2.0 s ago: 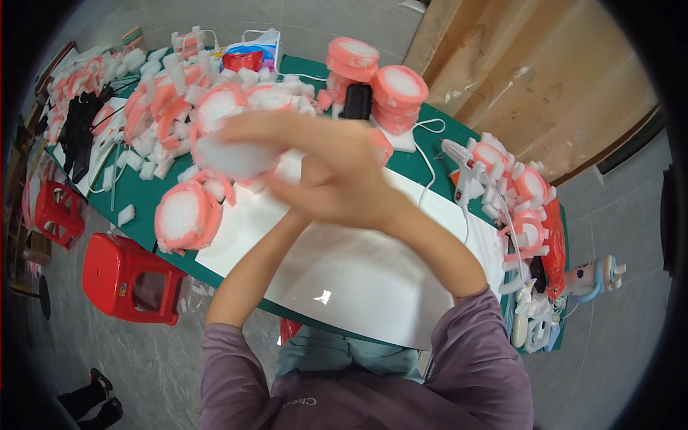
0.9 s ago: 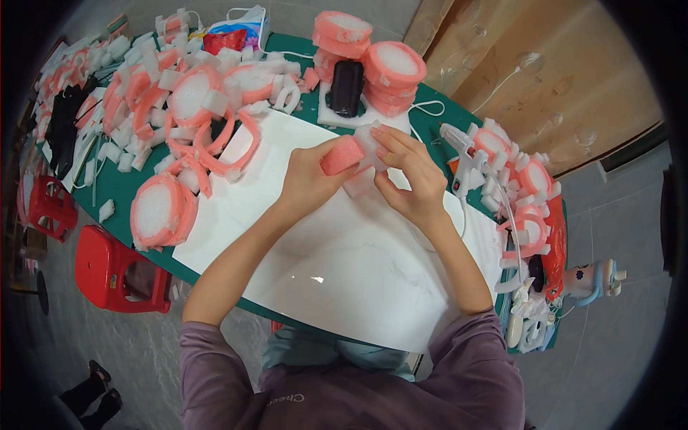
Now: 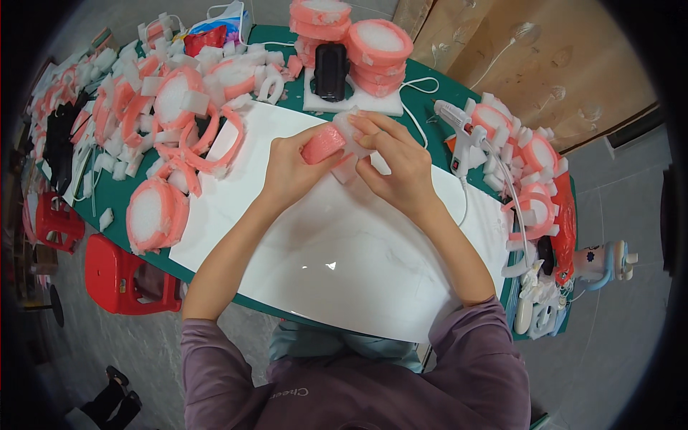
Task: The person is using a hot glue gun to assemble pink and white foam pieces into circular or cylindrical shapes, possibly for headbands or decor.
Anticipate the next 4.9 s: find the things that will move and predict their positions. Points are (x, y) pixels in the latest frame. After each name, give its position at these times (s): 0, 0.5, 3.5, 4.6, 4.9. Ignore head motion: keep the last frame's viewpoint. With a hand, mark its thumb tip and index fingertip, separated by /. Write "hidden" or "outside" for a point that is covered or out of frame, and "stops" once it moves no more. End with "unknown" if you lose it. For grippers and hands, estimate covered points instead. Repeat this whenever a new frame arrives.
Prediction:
pink foam ring with white center: (327, 147) (328, 154) (345, 165) (330, 163) (329, 164)
white foam strip: (351, 131) (360, 140) stops
right hand: (366, 154)/(365, 141) (374, 163)/(369, 136) (362, 171)/(355, 134) stops

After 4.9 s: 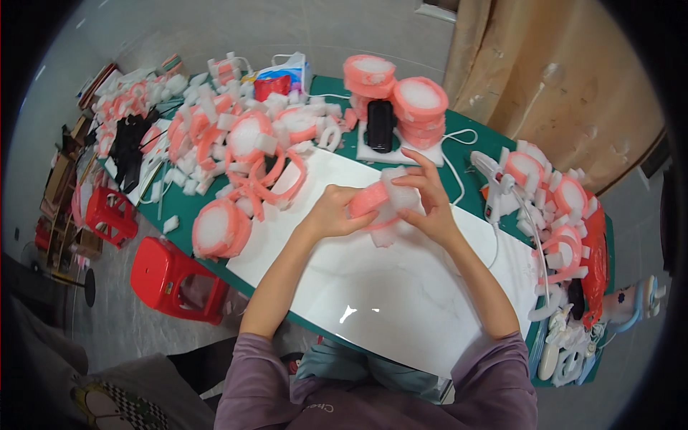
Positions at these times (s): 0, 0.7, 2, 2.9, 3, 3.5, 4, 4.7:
left hand: (372, 218)/(371, 202) (374, 218)/(375, 196) (378, 216)/(379, 168) stops
right hand: (396, 214)/(395, 181) (392, 210)/(398, 187) (397, 212)/(390, 181) (341, 417)/(289, 410) outside outside outside (300, 409)/(310, 396)

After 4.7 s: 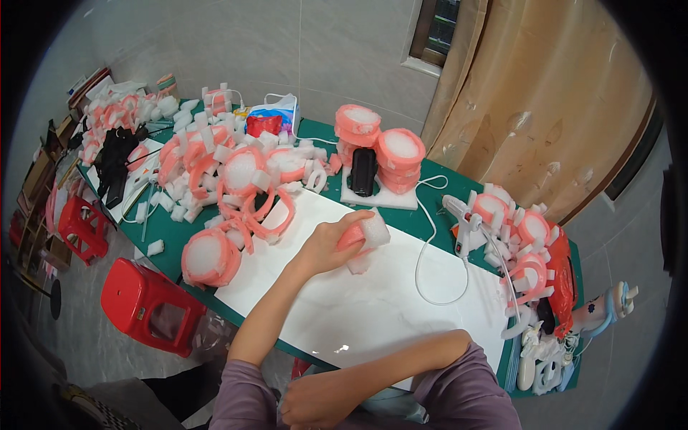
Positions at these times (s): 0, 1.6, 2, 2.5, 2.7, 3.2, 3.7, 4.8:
right hand: outside/(304, 419) outside outside outside unknown

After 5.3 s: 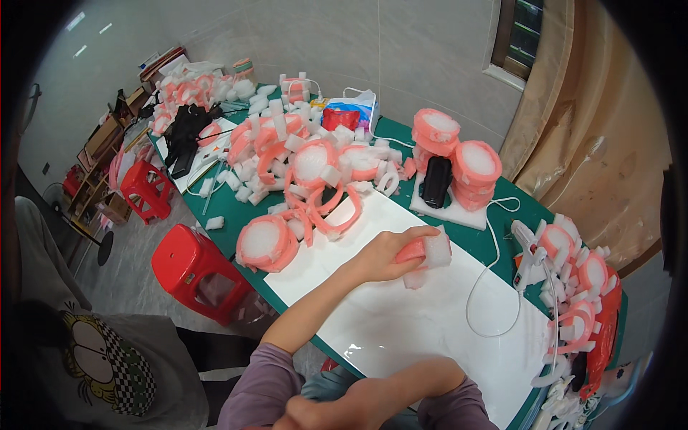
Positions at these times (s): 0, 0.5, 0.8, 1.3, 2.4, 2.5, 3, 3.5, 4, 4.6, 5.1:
right hand: (257, 411)/outside (270, 418)/outside (280, 411)/outside (340, 392)/(359, 396) outside outside outside (434, 316)/(445, 311) (446, 237)/(448, 223) (438, 234)/(438, 224) (435, 234)/(436, 227)

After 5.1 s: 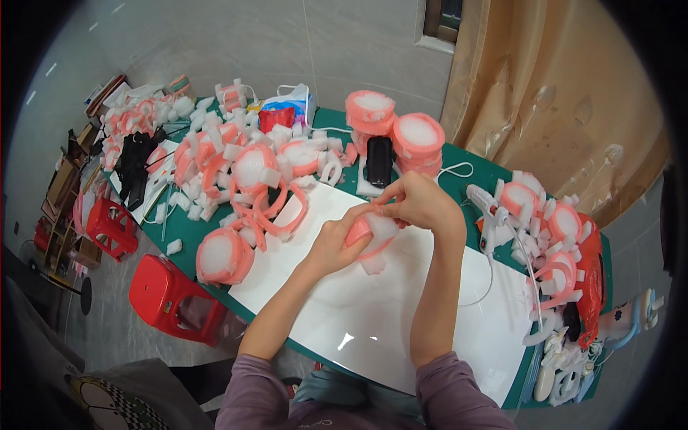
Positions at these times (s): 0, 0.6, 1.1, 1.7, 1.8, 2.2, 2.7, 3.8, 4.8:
pink foam ring with white center: (368, 235) (371, 233) (370, 235) (370, 236) (369, 236) (360, 224) (337, 205) stops
white foam strip: (382, 226) (384, 228) (383, 229) (382, 231) (380, 229) (362, 211) (296, 181) stops
left hand: (367, 240)/(370, 205) (367, 240)/(376, 205) (365, 242)/(375, 208) (370, 240)/(375, 211) (368, 238)/(372, 209) (355, 220)/(349, 193) (310, 192)/(298, 173) (317, 196)/(300, 177) (316, 195)/(295, 177)
right hand: (382, 215)/(383, 208) (387, 220)/(384, 212) (384, 218)/(380, 211) (385, 221)/(380, 210) (385, 225)/(379, 210) (379, 207)/(372, 187) (364, 192)/(383, 195) (352, 182)/(352, 177) (354, 180)/(349, 172)

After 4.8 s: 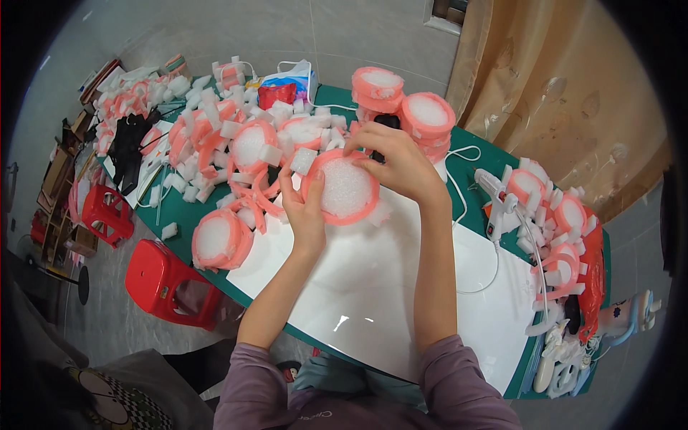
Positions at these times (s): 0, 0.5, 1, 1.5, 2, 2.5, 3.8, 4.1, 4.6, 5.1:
pink foam ring with white center: (341, 187) (341, 181) (339, 187) (334, 185) (335, 186) (318, 177) (292, 174) stops
white foam strip: (303, 161) (301, 154) (300, 162) (292, 160) (291, 162) (270, 160) (246, 171) (249, 165) stops
left hand: (321, 175)/(298, 156) (318, 170)/(299, 154) (317, 175)/(296, 157) (309, 171)/(288, 151) (309, 174)/(290, 156) (291, 168)/(271, 155) (264, 171)/(257, 160) (267, 169)/(257, 159) stops
right hand: (362, 160)/(357, 151) (360, 150)/(351, 148) (358, 154)/(355, 150) (416, 118)/(409, 117) (465, 113)/(452, 108) (438, 124)/(441, 118) (398, 126)/(392, 109) (397, 121)/(389, 107) (391, 118)/(389, 107) (368, 139)/(369, 128)

